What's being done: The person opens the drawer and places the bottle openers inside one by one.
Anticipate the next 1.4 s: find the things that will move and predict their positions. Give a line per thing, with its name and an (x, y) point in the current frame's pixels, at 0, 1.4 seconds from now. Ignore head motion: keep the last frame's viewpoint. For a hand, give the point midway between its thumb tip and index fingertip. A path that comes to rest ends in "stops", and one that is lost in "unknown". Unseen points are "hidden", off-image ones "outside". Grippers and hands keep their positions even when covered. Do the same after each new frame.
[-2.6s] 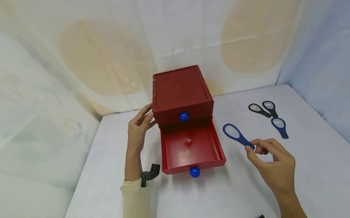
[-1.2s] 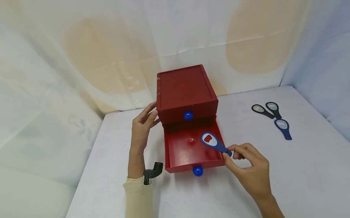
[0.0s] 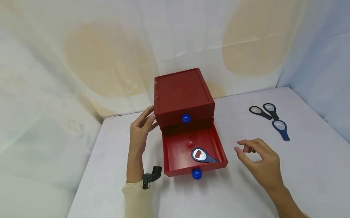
right hand: (240, 148) (279, 135)

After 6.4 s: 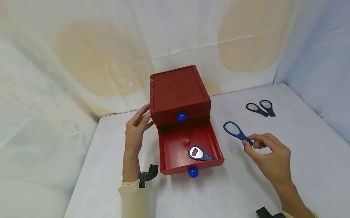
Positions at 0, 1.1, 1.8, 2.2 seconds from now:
blue bottle opener: (237, 133) (217, 141) (211, 144) (201, 158)
right hand: (250, 142) (229, 151) (221, 153) unknown

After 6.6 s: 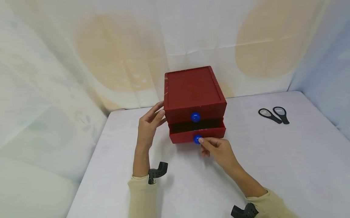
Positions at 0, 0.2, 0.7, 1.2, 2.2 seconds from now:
right hand: (202, 142) (202, 140) (201, 135) (200, 133) unknown

